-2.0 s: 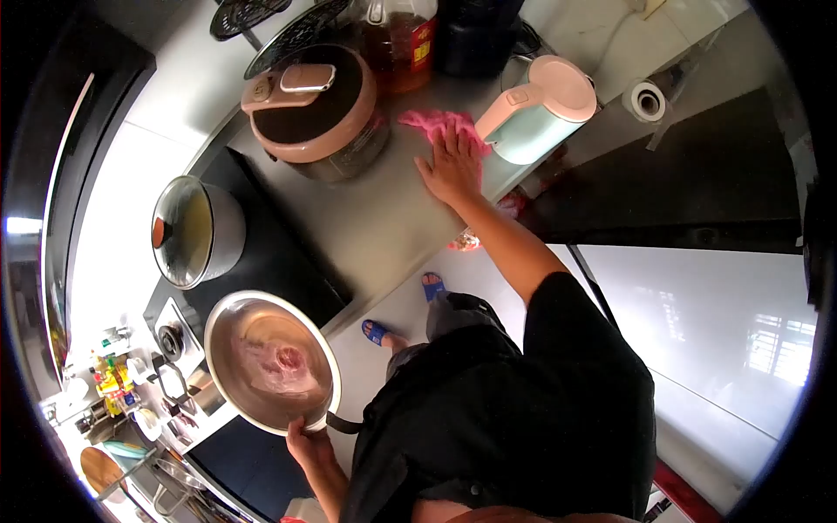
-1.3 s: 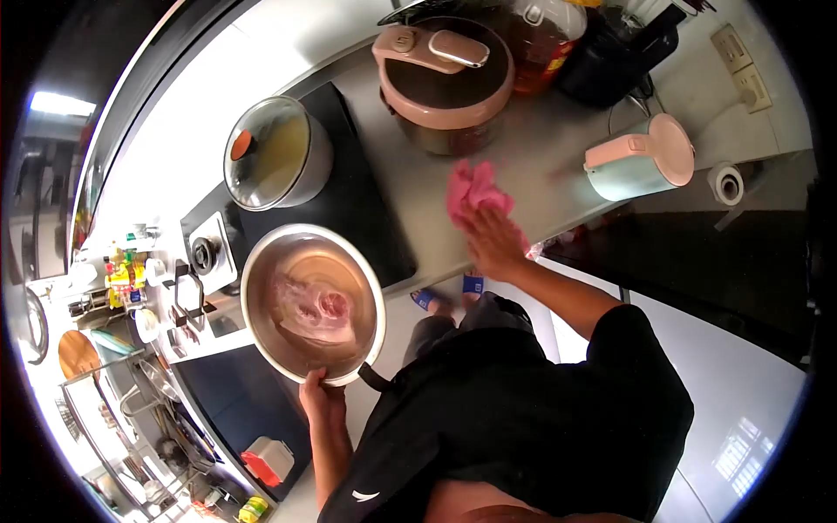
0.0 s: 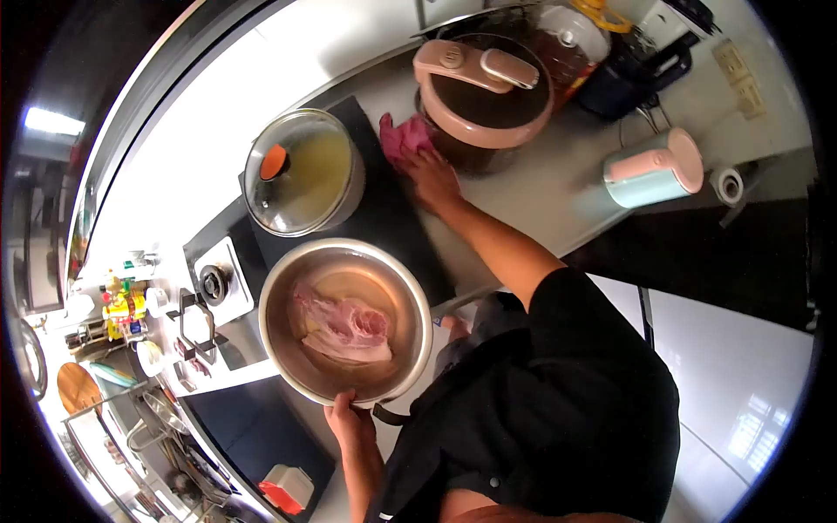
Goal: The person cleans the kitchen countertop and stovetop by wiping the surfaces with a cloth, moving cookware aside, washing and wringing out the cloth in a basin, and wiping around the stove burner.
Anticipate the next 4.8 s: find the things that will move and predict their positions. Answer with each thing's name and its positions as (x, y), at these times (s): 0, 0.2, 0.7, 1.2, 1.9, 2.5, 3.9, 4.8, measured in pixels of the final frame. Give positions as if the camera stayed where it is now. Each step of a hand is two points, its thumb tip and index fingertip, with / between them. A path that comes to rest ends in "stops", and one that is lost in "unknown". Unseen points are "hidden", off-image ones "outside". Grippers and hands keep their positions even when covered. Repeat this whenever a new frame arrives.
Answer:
pink cleaning cloth: (405, 139) (421, 157) (415, 141) (383, 87) (550, 139) (566, 134) (596, 255) (626, 216)
steel basin with raw pork: (345, 322) (352, 319) (359, 315) (356, 316) (389, 309) (483, 278) (504, 226) (513, 229)
left hand: (350, 394)/(341, 377) (351, 390)/(343, 372) (354, 388)/(347, 371) (358, 392)/(353, 380) (367, 379)/(363, 362) (448, 352)/(445, 344) (479, 278)/(477, 268) (622, 207)/(595, 165)
right hand: (417, 171)/(401, 155) (442, 192)/(425, 174) (433, 174)/(421, 158) (382, 121)/(381, 99) (526, 155)/(533, 136) (549, 160)/(556, 137) (612, 252)/(602, 251) (639, 204)/(656, 196)

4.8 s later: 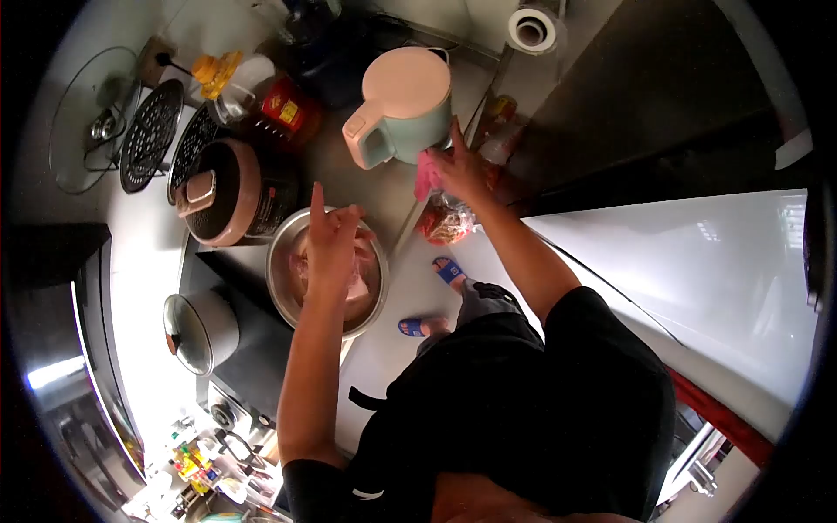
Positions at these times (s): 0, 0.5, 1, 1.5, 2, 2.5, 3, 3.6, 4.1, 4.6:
pink cleaning cloth: (428, 174) (418, 164) (400, 155) (443, 91) (443, 80) (426, 250) (336, 445) (259, 442) (237, 386) (193, 334)
mint and pink electric kettle: (403, 106) (389, 99) (363, 98) (369, 106) stops
left hand: (353, 209)/(317, 189) (355, 164)/(318, 141) (338, 162)/(307, 144) (293, 313)/(282, 293) (327, 430)/(322, 420) (349, 474)/(345, 464) (382, 502)/(379, 494) (374, 515)/(372, 508) (332, 512)/(331, 505) (292, 507)/(292, 500)
right hand: (429, 153)/(453, 122) (407, 148)/(446, 110) (397, 138)/(427, 103) (428, 112)/(422, 96) (436, 103)/(431, 90) (433, 256)/(421, 248) (326, 440)/(319, 441) (255, 439)/(245, 436) (263, 398)/(240, 393) (206, 348)/(189, 339)

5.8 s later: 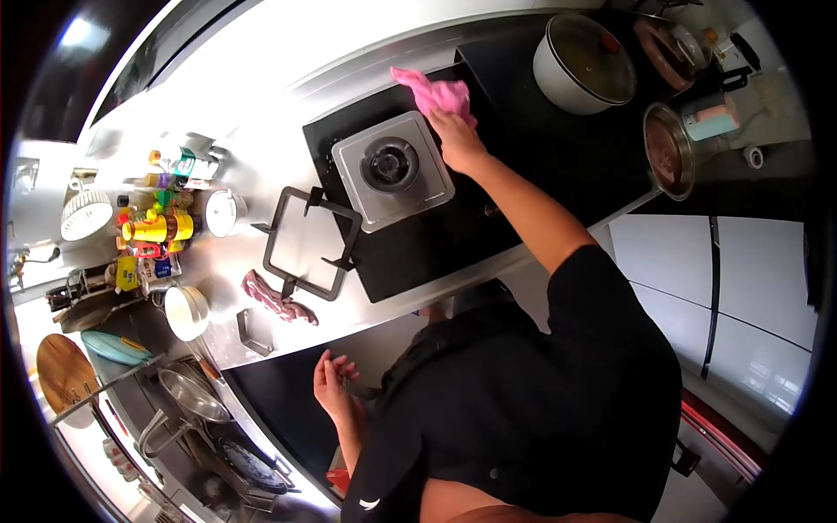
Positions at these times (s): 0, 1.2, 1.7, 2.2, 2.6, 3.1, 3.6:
pink cleaning cloth: (438, 95) (395, 113) (321, 168) (327, 140) (447, 99) (348, 115) (356, 111)
left hand: (325, 361)/(328, 352) (328, 390)/(330, 381) (338, 402)/(339, 393) (334, 369)/(335, 359) (336, 302)/(318, 302) (329, 284)/(328, 291) (314, 274)/(306, 262)
right hand: (447, 134)/(430, 108) (400, 131)/(385, 116) (330, 173)/(316, 167) (323, 140)/(315, 132) (450, 105)/(447, 94) (341, 129)/(341, 131) (344, 120)/(345, 121)

